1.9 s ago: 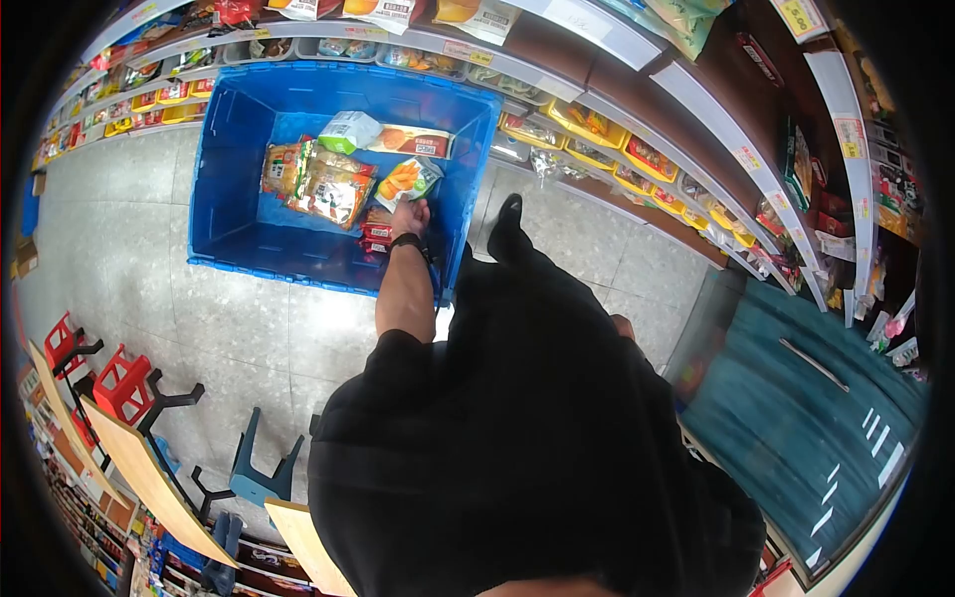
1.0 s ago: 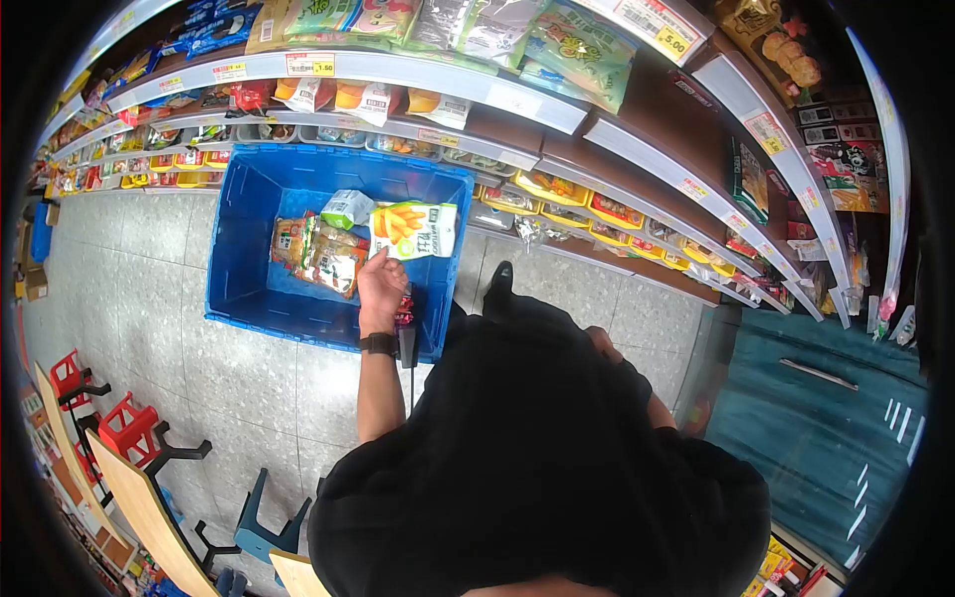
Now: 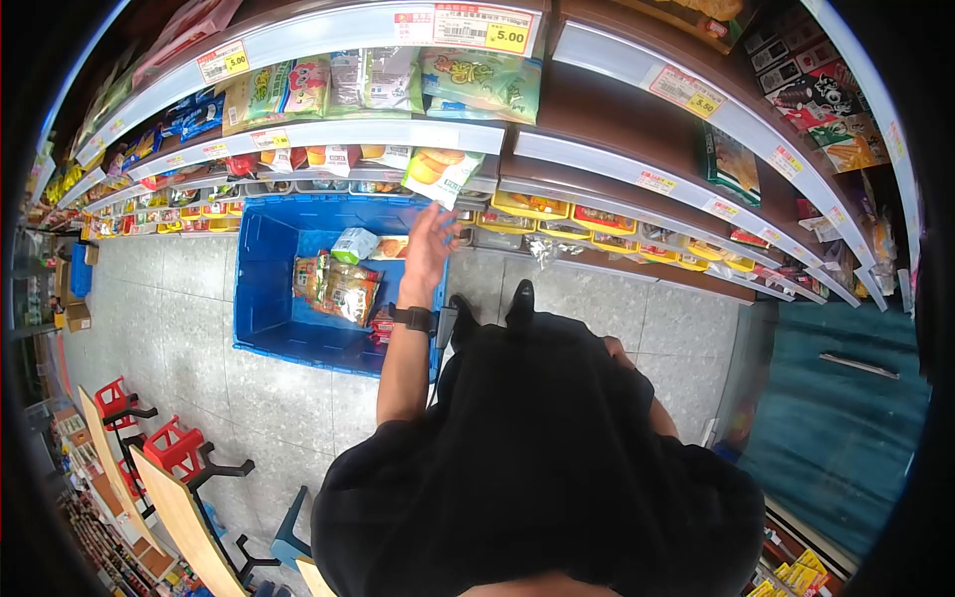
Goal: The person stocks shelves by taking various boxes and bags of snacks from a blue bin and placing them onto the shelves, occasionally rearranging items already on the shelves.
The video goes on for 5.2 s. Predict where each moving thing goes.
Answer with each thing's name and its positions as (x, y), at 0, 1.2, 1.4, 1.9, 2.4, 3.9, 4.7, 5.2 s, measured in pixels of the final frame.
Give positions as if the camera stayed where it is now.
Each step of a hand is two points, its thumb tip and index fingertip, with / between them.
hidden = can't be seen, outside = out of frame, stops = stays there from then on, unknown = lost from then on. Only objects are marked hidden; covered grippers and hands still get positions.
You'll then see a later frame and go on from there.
green and white snack bag: (354, 245) (354, 245) (354, 245) (354, 245) (354, 245) (344, 244) (498, 282) (592, 275)
left hand: (431, 205)/(447, 207) (444, 174)/(448, 186) (439, 210)/(440, 215) (446, 305)/(428, 291) (447, 315)/(429, 312) (359, 245)/(354, 246) (486, 286)/(493, 284) unknown
right hand: (588, 351)/(587, 348) (584, 359)/(586, 344) (584, 357)/(586, 349) (584, 337)/(581, 334) (591, 325)/(592, 326) (590, 325)/(595, 324) (511, 314)/(509, 258) (605, 307)/(605, 274)

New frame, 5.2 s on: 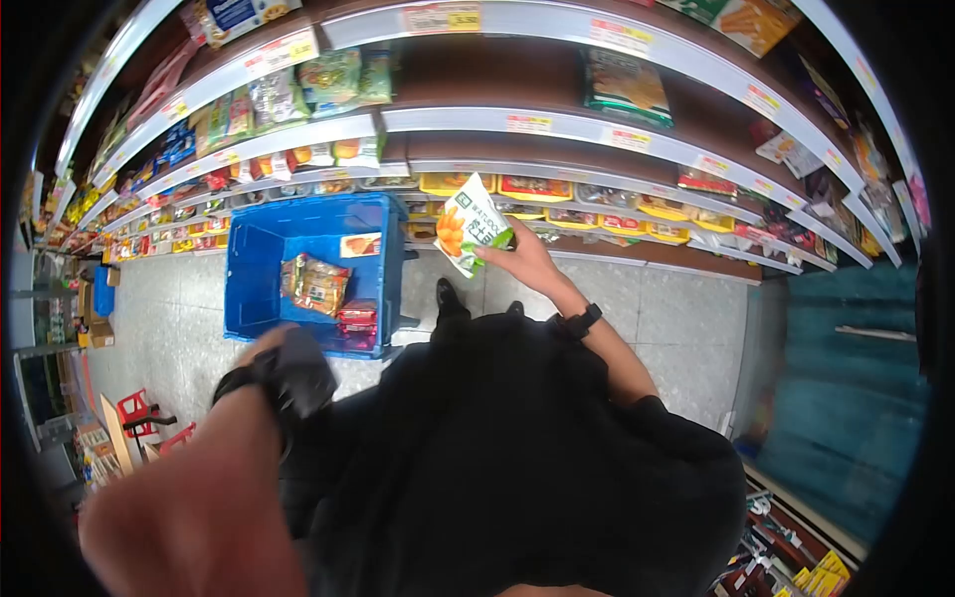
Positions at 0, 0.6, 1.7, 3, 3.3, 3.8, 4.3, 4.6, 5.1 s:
green and white snack bag: (472, 225) (495, 197) (435, 134) (409, 145) stops
right hand: (481, 252)/(489, 223) (512, 201)/(504, 198) (469, 112)/(474, 106) (444, 131)/(463, 127) (465, 155)/(475, 152) (524, 317)/(526, 310) (537, 336)/(535, 332) (543, 332)/(542, 329) (565, 372)/(567, 378)

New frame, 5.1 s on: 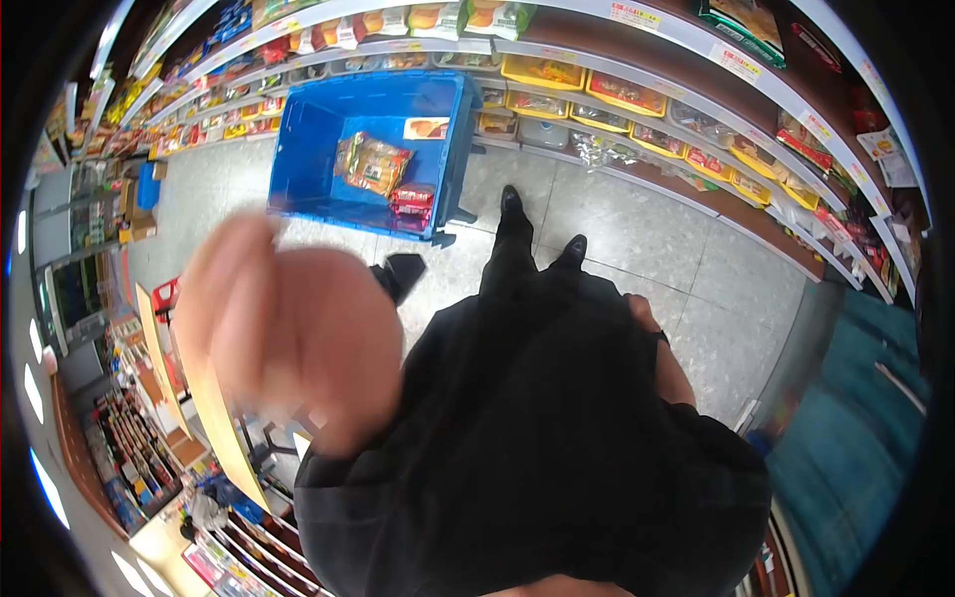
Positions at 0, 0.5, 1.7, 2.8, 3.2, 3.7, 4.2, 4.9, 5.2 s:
red biscuit pack: (410, 207) (410, 207) (415, 205) (418, 198) (414, 196) (417, 195) (398, 135) (545, 117) (577, 120)
red biscuit pack: (413, 194) (413, 194) (413, 194) (424, 183) (422, 171) stops
left hand: (311, 377)/(252, 246) (353, 189)/(351, 189) (404, 208)/(411, 187) (400, 194)/(404, 189) (401, 191)/(401, 193) (401, 191)/(397, 192) (367, 152)/(368, 148) (494, 153)/(477, 115) (543, 145)/(539, 111)
right hand: (621, 298)/(621, 306) (623, 293)/(620, 297) (562, 336)/(566, 335) (565, 305)/(569, 308) (590, 284)/(591, 285) (618, 279)/(617, 281) (598, 182)/(595, 184) (578, 144)/(597, 112) (607, 166)/(628, 109)

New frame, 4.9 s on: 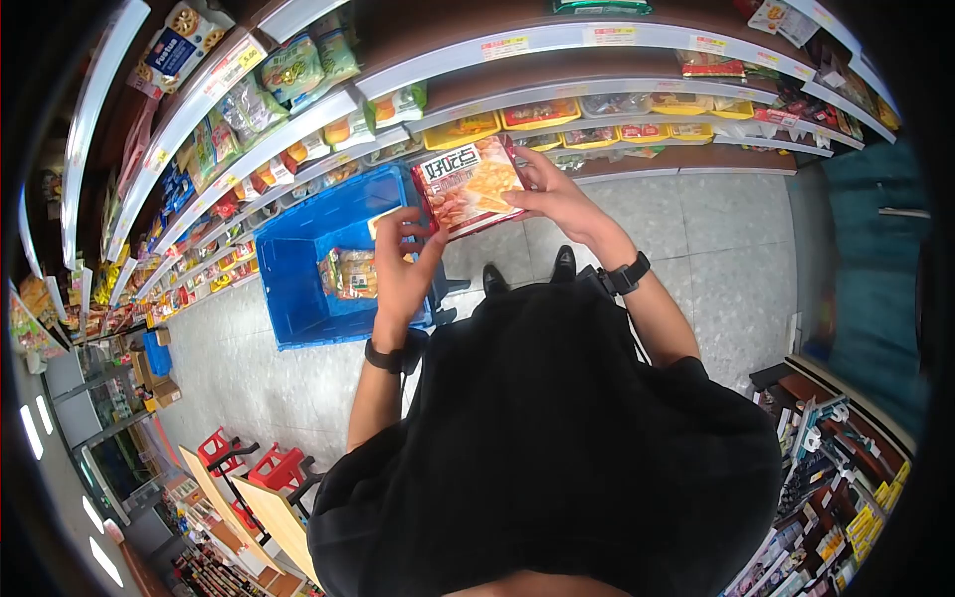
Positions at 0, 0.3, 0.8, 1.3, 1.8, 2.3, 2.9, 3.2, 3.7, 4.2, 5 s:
red biscuit pack: (470, 187) (492, 180) (533, 201) (535, 198) (473, 214) (443, 226) (549, 174) (629, 104) (685, 81) (726, 96) (665, 85)
left hand: (444, 236)/(416, 209) (478, 214)/(462, 184) (491, 214)/(482, 194) (485, 200)/(488, 202) (414, 189)/(423, 199) (390, 193)/(401, 199) (515, 181)/(516, 157) (588, 104)/(586, 90) (634, 58)/(633, 60) (685, 67)/(688, 77) (618, 61)/(602, 38)
right hand: (508, 195)/(514, 154) (538, 204)/(535, 141) (577, 202)/(558, 171) (580, 200)/(567, 172) (514, 217)/(511, 190) (480, 235)/(480, 211) (586, 181)/(580, 171) (686, 121)/(661, 107) (750, 87)/(715, 85) (791, 119)/(755, 92) (715, 109)/(706, 72)

